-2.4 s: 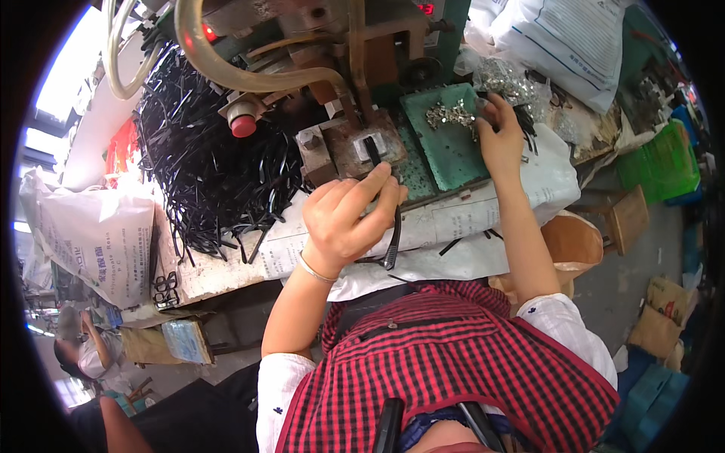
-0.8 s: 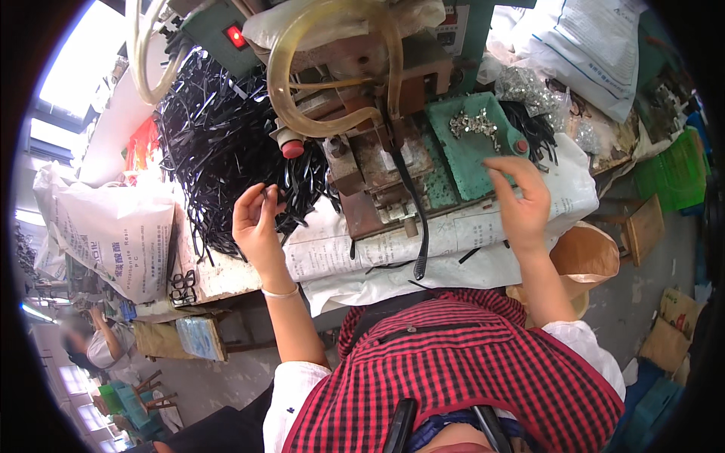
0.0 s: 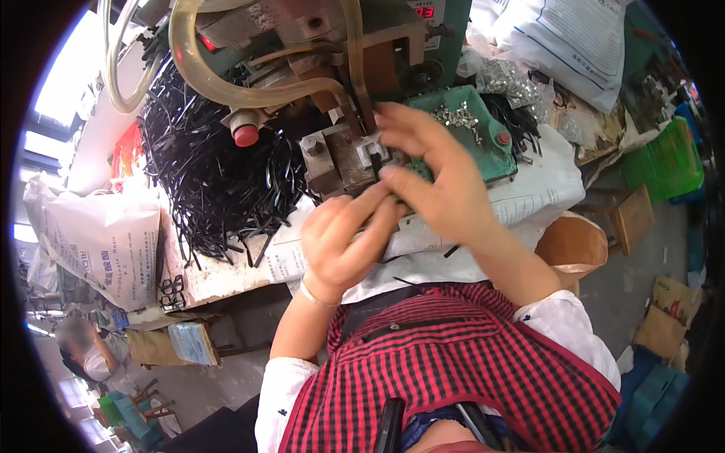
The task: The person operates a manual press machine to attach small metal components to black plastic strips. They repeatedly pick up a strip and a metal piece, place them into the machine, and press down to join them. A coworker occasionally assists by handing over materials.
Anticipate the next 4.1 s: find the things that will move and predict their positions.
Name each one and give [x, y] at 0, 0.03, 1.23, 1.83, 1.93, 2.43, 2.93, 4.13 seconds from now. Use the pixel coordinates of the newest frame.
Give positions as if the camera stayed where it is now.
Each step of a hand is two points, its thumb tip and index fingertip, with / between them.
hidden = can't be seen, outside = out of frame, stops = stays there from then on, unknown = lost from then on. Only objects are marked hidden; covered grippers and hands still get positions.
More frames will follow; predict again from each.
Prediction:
black plastic eyeglass temple: [382, 187] [401, 226] [400, 209] [400, 209] [400, 209] hidden hidden hidden
black plastic eyeglass temple: hidden hidden hidden hidden [269, 177] [208, 236] [287, 207] [437, 215]
left hand: [387, 205]/[384, 202] [402, 204]/[401, 200] [243, 218]/[244, 219] [277, 180]/[270, 189] [268, 184]/[263, 190] [233, 213]/[233, 201] [309, 177]/[296, 176] [233, 172]/[232, 162]
right hand: [389, 161]/[392, 101] [394, 164]/[394, 102] [471, 140]/[465, 132] [474, 171]/[472, 161] [442, 157]/[439, 143] [378, 141]/[392, 101] [383, 171]/[393, 101] [465, 137]/[458, 126]

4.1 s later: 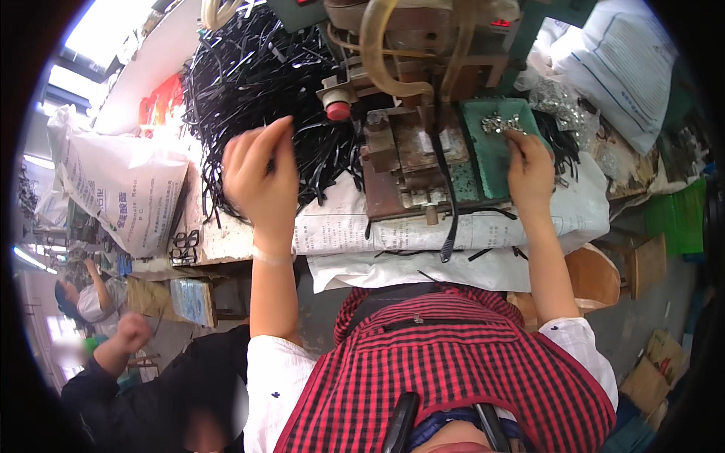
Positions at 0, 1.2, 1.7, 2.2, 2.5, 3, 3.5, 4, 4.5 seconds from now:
black plastic eyeglass temple: [451, 197] [451, 197] [451, 197] [451, 197] [451, 197] [451, 197] [451, 197] [451, 197] [487, 232]
black plastic eyeglass temple: hidden [276, 177] [457, 213] [449, 207] [449, 207] [449, 207] [449, 207] [449, 207] hidden
black plastic eyeglass temple: hidden hidden hidden hidden hidden [315, 178] [353, 240] [426, 278] [453, 271]
left hand: [284, 131]/[286, 122] [303, 157]/[294, 150] [458, 184]/[456, 183] [421, 222]/[424, 213] [305, 137]/[299, 132] [316, 179]/[315, 173] [370, 238]/[369, 235] [437, 292]/[430, 292] [456, 240]/[451, 234]
right hand: [513, 146]/[509, 134] [432, 132]/[449, 99] [542, 143]/[552, 121] [520, 168]/[524, 169] [511, 155]/[514, 148] [541, 195]/[544, 187] [433, 166]/[430, 158] [523, 221]/[521, 215] [544, 281]/[544, 279]

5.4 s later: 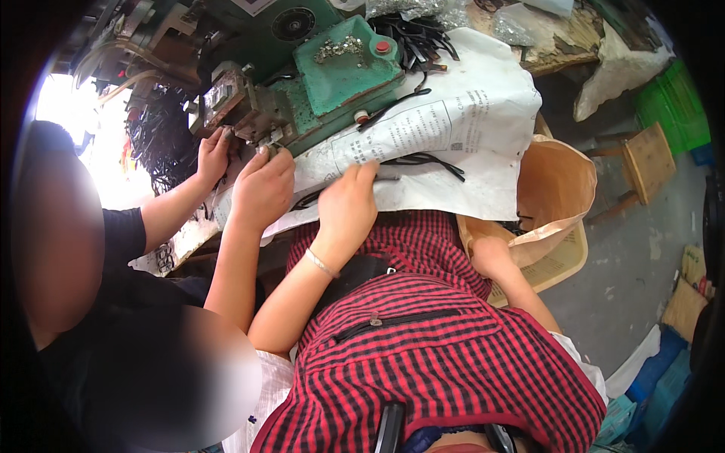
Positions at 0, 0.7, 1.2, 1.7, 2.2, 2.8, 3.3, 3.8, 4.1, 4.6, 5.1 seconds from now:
black plastic eyeglass temple: [383, 178] [459, 163] [442, 204] [485, 176] [489, 173] [491, 164] [493, 155] [465, 88] [446, 71] [399, 36] [369, 55]
brown paper sack: [544, 198] [539, 200] [537, 199] [537, 181] stops
clear bag of small metal parts: [402, 7] [402, 7] [402, 7] [402, 7] [402, 7] [402, 7] outside [390, 3] outside [467, 36] [455, 115]
left hand: [367, 183]/[373, 170] [435, 161]/[430, 154] [440, 203]/[441, 198] [484, 186]/[480, 188] [485, 185]/[484, 186] [483, 204]/[488, 195] [499, 171]/[483, 175] [474, 97]/[477, 114] [446, 64]/[461, 62] [441, 39]/[421, 19] [449, 124]/[443, 71]
right hand: [475, 254]/[476, 254] [467, 250]/[467, 253] [474, 258]/[471, 256] [486, 173]/[486, 166] [474, 172]/[475, 165] [342, 95]/[342, 91] outside [396, 5]/outside outside [499, 15]/[452, 5] [461, 84]/[439, 92]

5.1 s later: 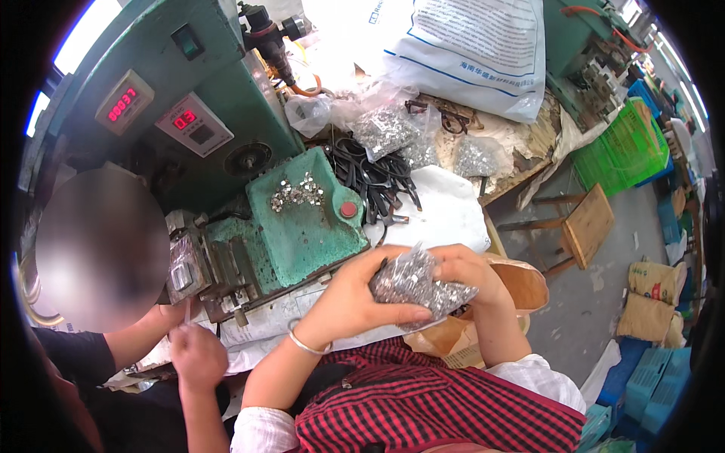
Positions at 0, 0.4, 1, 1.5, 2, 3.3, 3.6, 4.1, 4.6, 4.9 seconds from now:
black plastic eyeglass temple: [344, 249] [319, 268] [313, 275] [367, 323] [378, 347] [319, 334] [287, 345] [254, 357] [253, 364] [234, 353]
clear bag of small metal parts: [419, 287] [378, 273] [395, 267] [405, 304] [417, 321] [369, 347] [332, 346] [303, 374] [291, 378] [279, 366]
left hand: [419, 319]/[414, 255] [379, 283]/[365, 245] [380, 304]/[361, 238] [410, 316]/[396, 289] [397, 330]/[410, 314] [369, 341]/[362, 324] [332, 342]/[324, 328] [292, 352]/[288, 344] [286, 356]/[264, 355] [254, 337]/[253, 331]
right hand: [430, 268]/[406, 269] [409, 276]/[396, 240] [434, 254]/[423, 237] [417, 321]/[415, 274] [428, 347]/[431, 319] [391, 338]/[405, 348] [353, 356]/[357, 339] [308, 355]/[302, 367] [282, 363]/[286, 380] [267, 359]/[300, 359]

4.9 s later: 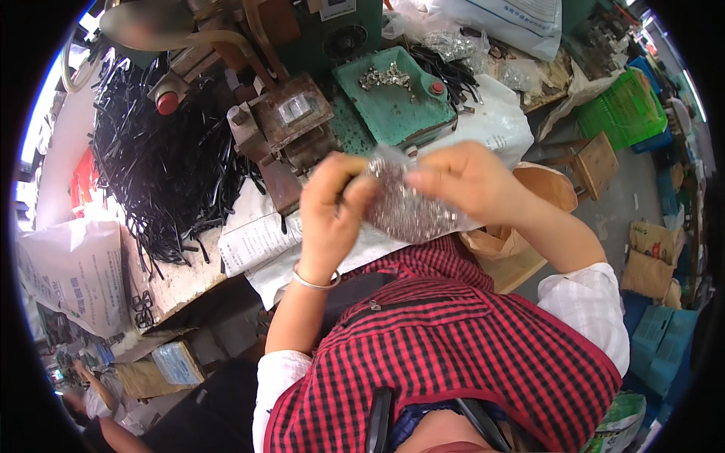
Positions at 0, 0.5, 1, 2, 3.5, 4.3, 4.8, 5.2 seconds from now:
black plastic eyeglass temple: [339, 210] [296, 250] [266, 270] [173, 192] [256, 206] [330, 165] [330, 159] [330, 159]
clear bag of small metal parts: [410, 202] [325, 71] [307, 55] stops
left hand: [375, 178]/[369, 177] [320, 250]/[312, 244] [259, 250]/[271, 236] [177, 177]/[190, 165] [302, 152]/[282, 141] [337, 155]/[329, 140] [207, 186]/[203, 175] [187, 158]/[184, 154]
right hand: [408, 183]/[429, 195] [311, 53]/[316, 57] [405, 108]/[405, 101] [340, 79]/[338, 72] [307, 106]/[307, 60] [424, 116]/[426, 109] [406, 105]/[407, 99] [412, 110]/[410, 101]

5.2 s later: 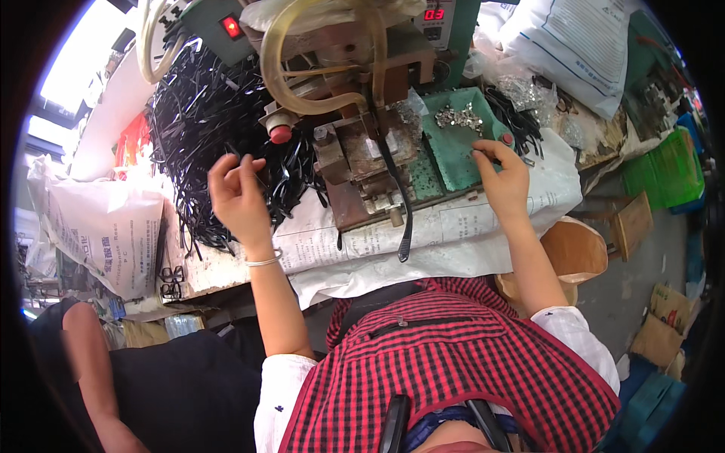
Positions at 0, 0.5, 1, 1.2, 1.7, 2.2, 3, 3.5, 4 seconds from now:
black plastic eyeglass temple: [238, 159] [269, 188] [244, 207] [375, 181] [403, 209] [402, 199] [402, 199] [402, 199] hidden
black plastic eyeglass temple: hidden hidden hidden hidden hidden hidden hidden [294, 177] [247, 202]
left hand: [251, 162]/[248, 157] [255, 182]/[266, 181] [270, 187]/[259, 184] [375, 199]/[375, 197] [395, 191]/[398, 192] [329, 217]/[327, 213] [311, 180]/[324, 157] [367, 183]/[401, 171] [257, 190]/[259, 189]
right hand: [477, 156]/[477, 146] [462, 161]/[458, 149] [379, 136]/[390, 101] [387, 168]/[394, 110] [500, 150]/[502, 139] [487, 141]/[492, 138] [508, 168]/[507, 160] [393, 130]/[399, 105] [381, 132]/[388, 100]

